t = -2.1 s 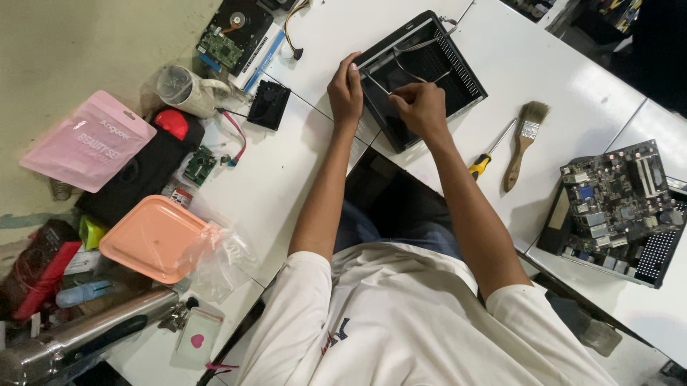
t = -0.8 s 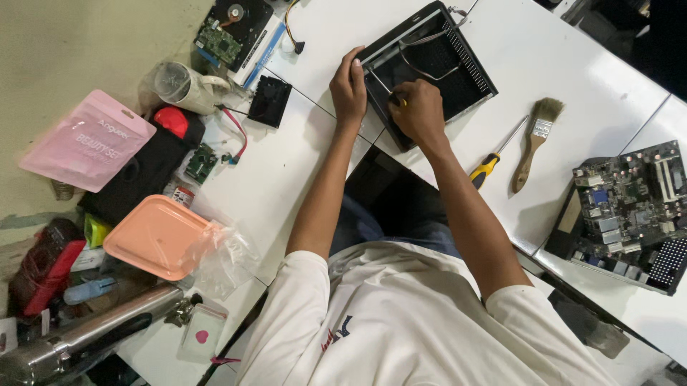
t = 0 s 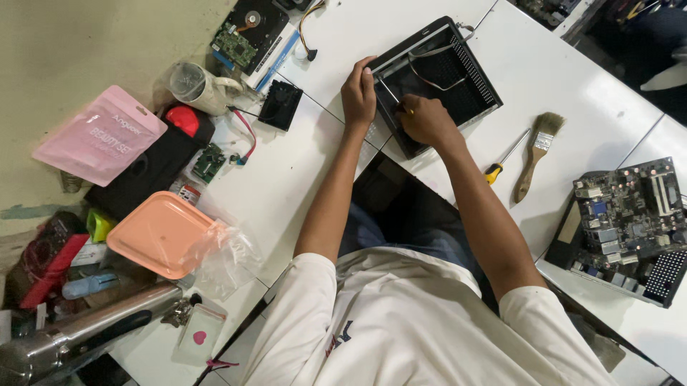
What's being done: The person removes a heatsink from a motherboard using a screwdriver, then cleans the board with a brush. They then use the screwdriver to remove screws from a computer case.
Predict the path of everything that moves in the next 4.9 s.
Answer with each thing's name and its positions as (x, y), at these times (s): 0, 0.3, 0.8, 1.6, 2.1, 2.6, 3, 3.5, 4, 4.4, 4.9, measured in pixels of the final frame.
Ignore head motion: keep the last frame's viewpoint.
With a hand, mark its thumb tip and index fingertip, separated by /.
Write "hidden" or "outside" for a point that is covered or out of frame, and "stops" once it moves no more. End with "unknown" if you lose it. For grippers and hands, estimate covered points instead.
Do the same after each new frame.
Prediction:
right hand: (397, 112)/(404, 114) (402, 121)/(415, 125) (399, 111)/(411, 119) (408, 95)/(404, 97) (404, 104)/(413, 105) (402, 98)/(412, 118) (418, 96)/(414, 104) (411, 95)/(422, 114) (412, 100)/(405, 90) (403, 98)/(415, 112) (409, 104)/(412, 94)

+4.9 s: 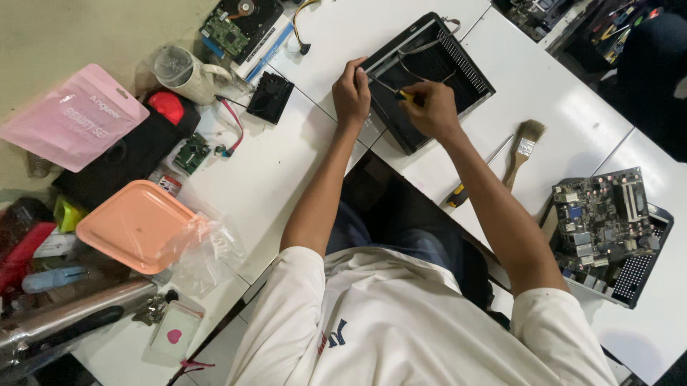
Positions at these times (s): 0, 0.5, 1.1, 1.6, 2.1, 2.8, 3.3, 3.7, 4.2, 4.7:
right hand: (400, 103)/(403, 93) (396, 108)/(412, 114) (408, 100)/(401, 92) (401, 100)/(396, 99) (396, 89)/(416, 103) (393, 98)/(402, 113) (394, 106)/(400, 101) (399, 102)/(396, 97) (402, 111)/(401, 93) (392, 108)/(410, 97)

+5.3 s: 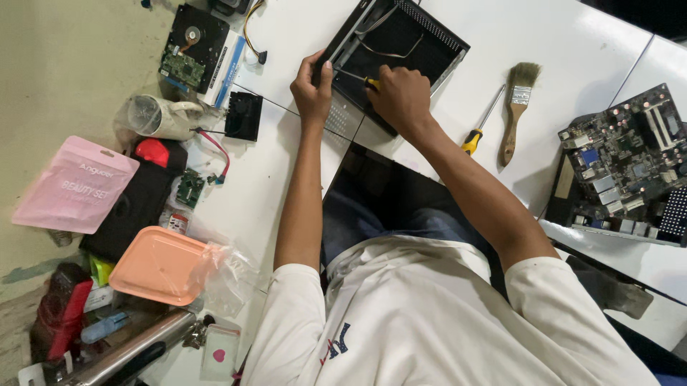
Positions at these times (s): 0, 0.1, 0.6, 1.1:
right hand: (366, 88)/(390, 86) (365, 87)/(385, 91) (371, 76)/(373, 89) (367, 79)/(379, 77)

